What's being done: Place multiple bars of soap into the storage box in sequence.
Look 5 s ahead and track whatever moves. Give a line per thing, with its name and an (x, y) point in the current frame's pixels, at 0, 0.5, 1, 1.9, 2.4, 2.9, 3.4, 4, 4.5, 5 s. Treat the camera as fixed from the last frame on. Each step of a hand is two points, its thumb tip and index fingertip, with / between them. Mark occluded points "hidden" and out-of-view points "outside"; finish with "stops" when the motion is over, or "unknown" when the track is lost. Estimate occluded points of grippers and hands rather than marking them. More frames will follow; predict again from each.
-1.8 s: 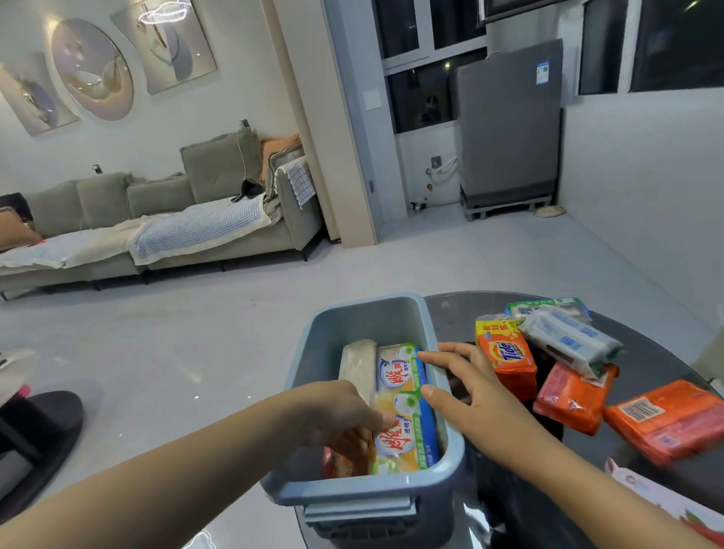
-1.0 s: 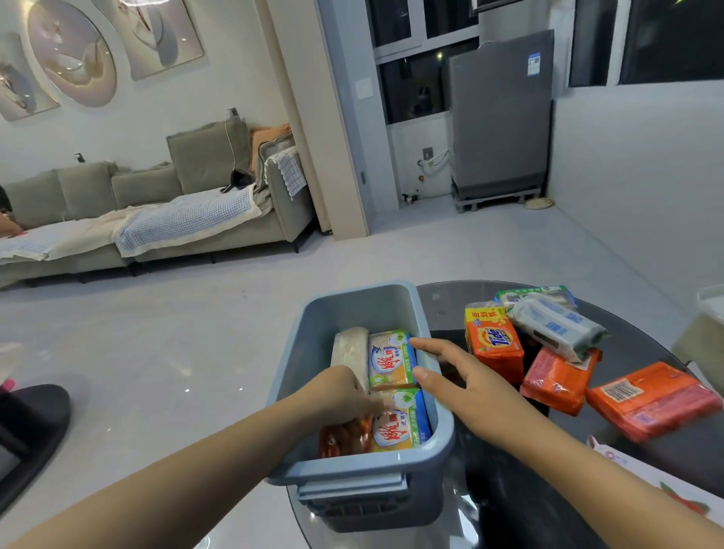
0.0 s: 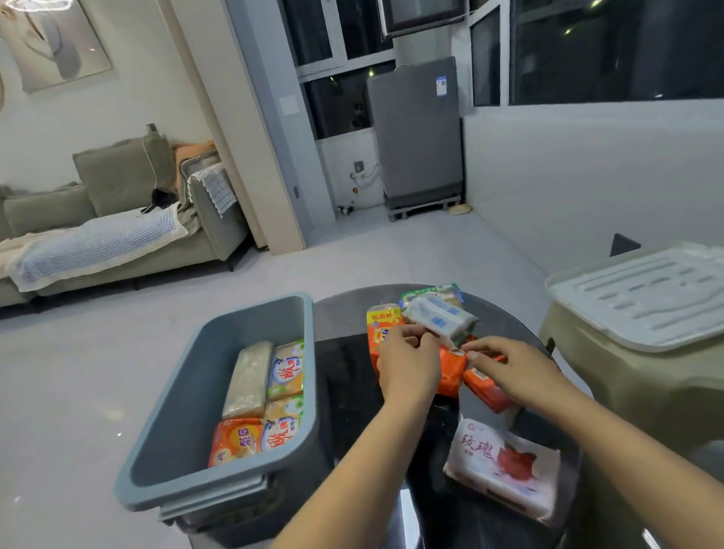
orange Tide soap pack: (382, 328) (389, 327) (386, 341) (327, 305) (266, 326) (277, 353) stops
left hand: (425, 333)/(427, 327) (417, 333)/(387, 322) (399, 344)/(367, 333) (307, 285)/(303, 274) (258, 315)/(265, 313) (272, 343)/(276, 336) (280, 332)/(285, 334) (334, 296)/(336, 282) (413, 307)/(414, 309) (434, 318)/(428, 324)
right hand: (466, 350)/(456, 346) (440, 344)/(428, 336) (417, 335)/(410, 335) (358, 308)/(349, 277) (278, 324)/(280, 304) (291, 353)/(298, 315) (290, 354)/(300, 318) (376, 317)/(366, 298) (447, 317)/(443, 304) (453, 318)/(451, 307)

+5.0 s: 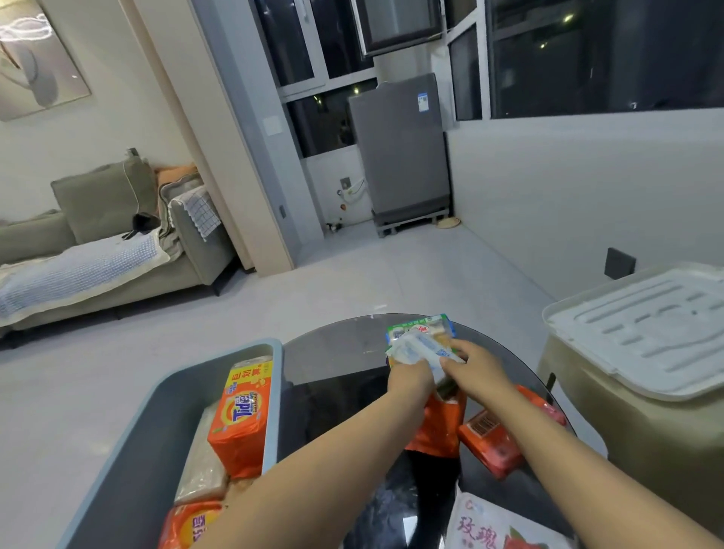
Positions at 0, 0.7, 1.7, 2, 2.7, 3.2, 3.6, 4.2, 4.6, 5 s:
white soap pack with blue print: (425, 357) (463, 366) (465, 376) (462, 344) (509, 516) (502, 534) (488, 505) (344, 392) (242, 397) (195, 385)
rose-print soap pack: (503, 529) (503, 529) (503, 529) (503, 529) (503, 529) outside outside (328, 482) (242, 476) (194, 444)
left hand: (422, 361)/(416, 366) (450, 372)/(448, 355) (431, 365)/(444, 375) (397, 340)/(408, 342) (448, 462)/(478, 492) (472, 548)/(475, 540) (468, 503)/(466, 480) (334, 390)/(321, 352) (205, 375)/(228, 359) (152, 360)/(182, 379)
right hand: (443, 361)/(441, 346) (465, 373)/(476, 358) (471, 379)/(469, 381) (466, 338)/(463, 341) (509, 496)/(488, 495) (501, 513)/outside (494, 497)/(481, 513) (364, 371)/(340, 391) (242, 379)/(226, 397) (161, 377)/(171, 373)

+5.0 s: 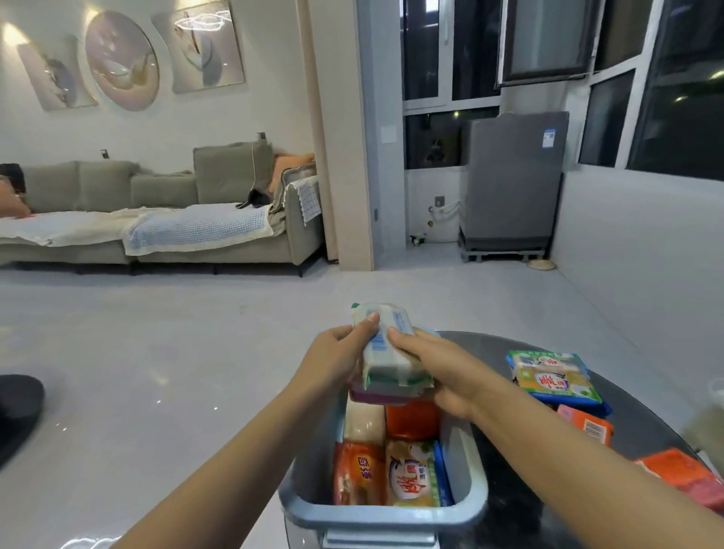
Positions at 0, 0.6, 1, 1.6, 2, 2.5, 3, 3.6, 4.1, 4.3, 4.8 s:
white soap pack with blue print: (388, 346) (350, 371) (354, 378) (350, 373) (356, 376) stops
rose-print soap pack: (385, 394) (350, 419) (356, 425) (355, 423) (356, 425) (345, 423) stops
orange soap bar with barcode: (586, 427) (586, 427) (586, 427) (586, 427) (586, 427) (586, 427) (586, 427) (582, 449) (623, 440) (670, 463) (687, 477)
orange soap bar with barcode: (682, 475) (682, 475) (682, 475) (682, 475) (682, 475) (682, 475) (682, 475) (682, 475) (682, 475) (682, 475) (675, 515)
left hand: (376, 315)/(385, 338) (331, 358)/(346, 366) (333, 366)/(319, 336) (336, 360)/(313, 339) (353, 371)/(319, 344) (450, 361)/(442, 331) (577, 414)/(593, 404) (555, 434)/(561, 435) (600, 419)/(602, 409) (643, 436)/(634, 427) (656, 444)/(644, 436)
right hand: (383, 331)/(376, 331) (354, 362)/(355, 363) (348, 366)/(368, 370) (359, 367)/(368, 364) (401, 371)/(393, 354) (505, 387)/(495, 351) (636, 438)/(617, 415) (599, 447)/(588, 443) (633, 448)/(631, 427) (669, 468)/(682, 456) (672, 474)/(692, 484)

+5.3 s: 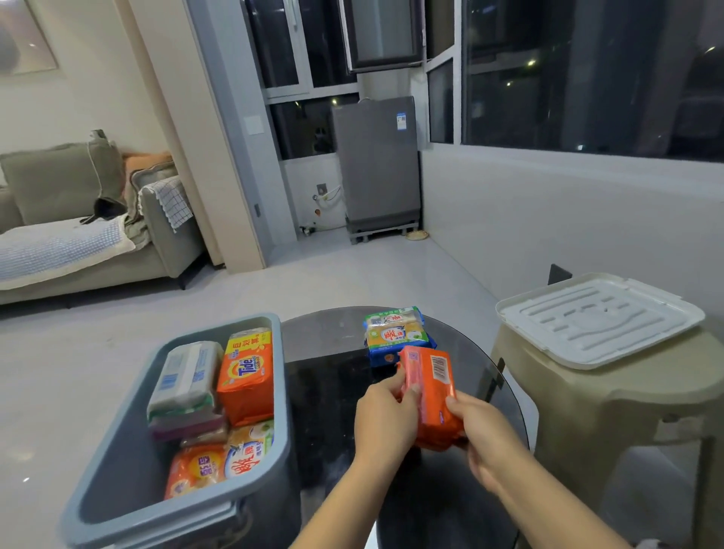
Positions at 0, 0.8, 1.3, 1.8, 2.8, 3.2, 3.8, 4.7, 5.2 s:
orange soap bar with barcode: (430, 391) (219, 368) (216, 420) (243, 429) (248, 420) stops
orange soap bar with barcode: (436, 437) (195, 446) (202, 476) hidden hidden hidden hidden hidden hidden
green and blue soap pack: (396, 334) (396, 334) (396, 334) (396, 334) (396, 334) (399, 331) (392, 334) (388, 316) (390, 308)
left hand: (417, 376)/(414, 359) (200, 361)/(202, 339) (199, 422)/(209, 405) (232, 439)/(237, 416) (350, 349)/(344, 328) (390, 336)/(380, 329) (388, 337)/(376, 336) (374, 303)/(364, 300) (368, 302)/(354, 290)
right hand: (446, 399)/(434, 388) (233, 362)/(232, 356) (207, 417)/(240, 385) (236, 418)/(263, 382) (384, 338)/(372, 326) (435, 329)/(427, 322) (417, 330)/(425, 345) (406, 297)/(410, 302) (404, 290)/(403, 297)

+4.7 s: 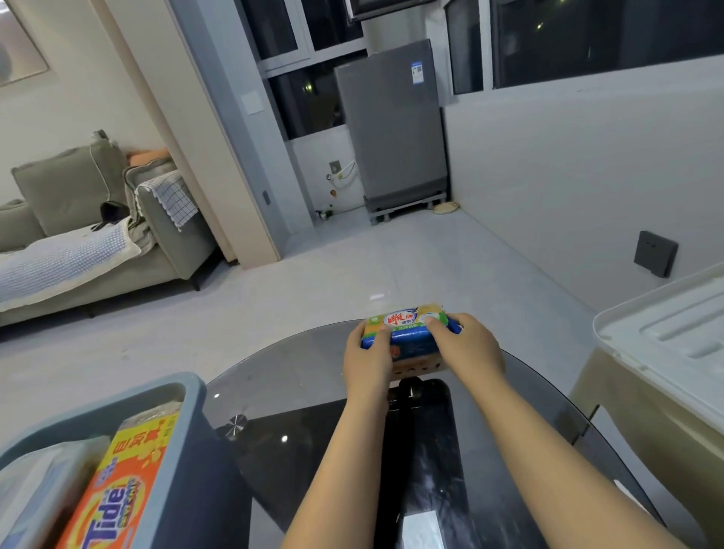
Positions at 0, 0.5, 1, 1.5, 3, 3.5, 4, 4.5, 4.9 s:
blue-gray storage box: (124, 475) (124, 475) (124, 475) (124, 475) (124, 475) outside outside (323, 476) (309, 491)
green and blue soap pack: (408, 336) (407, 335) (319, 351) (63, 483) outside (193, 415) stops
left hand: (382, 326)/(369, 318) (363, 339)/(343, 314) (115, 397)/(112, 336) outside outside outside outside (140, 478)/(183, 445) outside
right hand: (433, 313)/(440, 316) (425, 313)/(426, 322) (293, 344)/(324, 351) outside outside outside outside (337, 496)/(363, 443) (345, 473)/(364, 487)

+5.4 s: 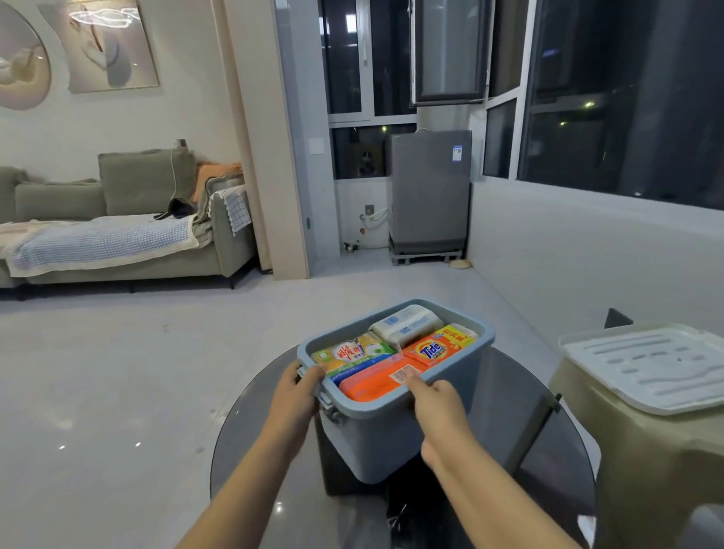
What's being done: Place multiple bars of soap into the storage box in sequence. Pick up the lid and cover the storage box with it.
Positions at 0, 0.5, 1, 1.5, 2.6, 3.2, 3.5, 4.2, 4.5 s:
blue-gray storage box: (396, 387) (388, 389) (389, 377) stops
white plastic lid: (648, 366) (648, 366) (648, 366) (648, 366) (680, 360) (638, 319) (577, 275) (451, 264) (453, 261)
left hand: (320, 366)/(323, 364) (321, 367)/(294, 359) (309, 356)/(299, 339) (321, 339)/(310, 324) (603, 367)/(585, 389) (559, 329)/(549, 330) (497, 287)/(478, 287) (386, 277)/(376, 253) (386, 278)/(376, 277)
right hand: (408, 369)/(409, 384) (427, 355)/(468, 362) (460, 342)/(472, 330) (465, 343)/(482, 330) (663, 390)/(663, 380) (627, 356)/(621, 349) (555, 324)/(552, 318) (419, 265)/(414, 270) (402, 241)/(391, 243)

